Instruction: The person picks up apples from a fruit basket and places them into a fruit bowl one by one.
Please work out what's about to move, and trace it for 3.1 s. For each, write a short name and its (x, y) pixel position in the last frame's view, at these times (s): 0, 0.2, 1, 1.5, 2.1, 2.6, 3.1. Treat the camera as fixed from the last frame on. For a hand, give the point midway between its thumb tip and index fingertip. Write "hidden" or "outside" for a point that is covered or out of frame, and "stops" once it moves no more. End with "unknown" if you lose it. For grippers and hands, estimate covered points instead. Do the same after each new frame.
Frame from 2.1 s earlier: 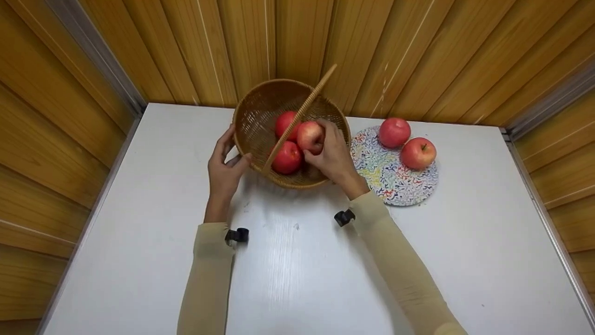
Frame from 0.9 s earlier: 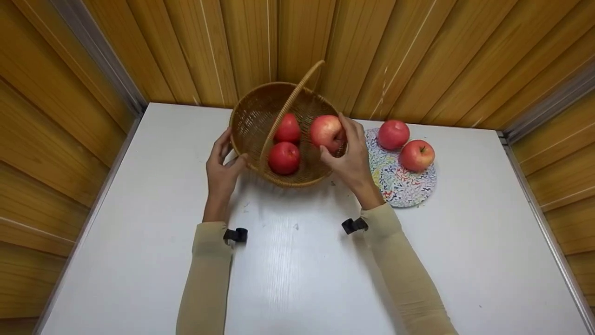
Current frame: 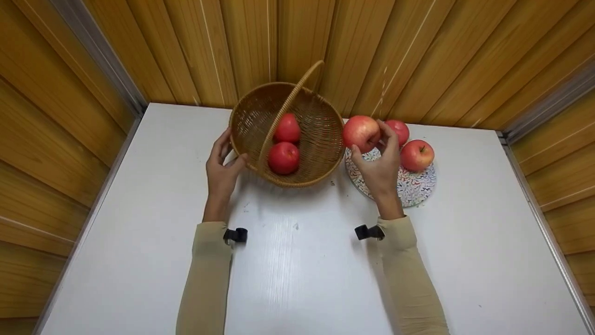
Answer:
red apple: (362, 133) (367, 134) (378, 138) (386, 143) (387, 147) (380, 149) (377, 150)
right hand: (371, 138) (377, 140) (387, 140) (394, 145) (394, 147) (387, 149) (385, 150)

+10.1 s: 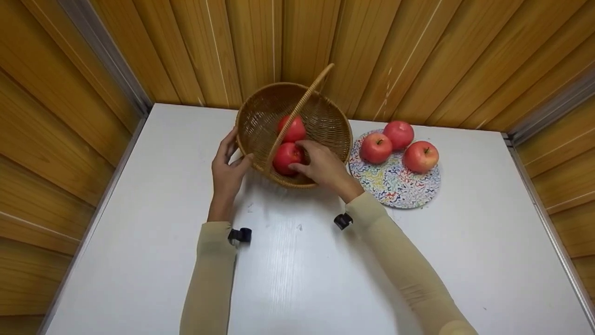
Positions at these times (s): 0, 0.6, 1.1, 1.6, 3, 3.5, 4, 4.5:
red apple: (288, 159) (289, 159) (290, 160) (296, 163) (307, 157) (317, 152) (328, 152) (342, 151)
right hand: (297, 157) (293, 159) (295, 159) (300, 163) (311, 158) (323, 153) (335, 153) (351, 154)

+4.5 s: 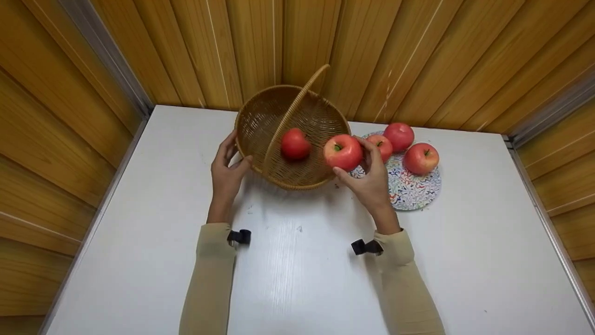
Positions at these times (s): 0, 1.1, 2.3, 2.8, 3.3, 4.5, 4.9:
red apple: (342, 153) (393, 151) (407, 161) (403, 166) (402, 167) stops
right hand: (351, 156) (401, 152) (416, 163) (413, 166) (411, 169) stops

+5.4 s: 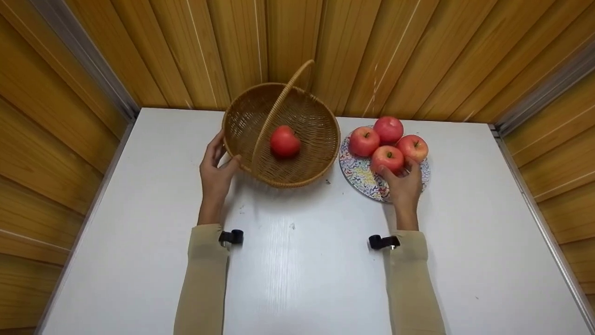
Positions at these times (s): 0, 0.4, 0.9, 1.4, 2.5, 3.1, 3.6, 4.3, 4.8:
right hand: (399, 165) (405, 160) (396, 152) (378, 145) (339, 136) (324, 135) (315, 138) (305, 136) (300, 133)

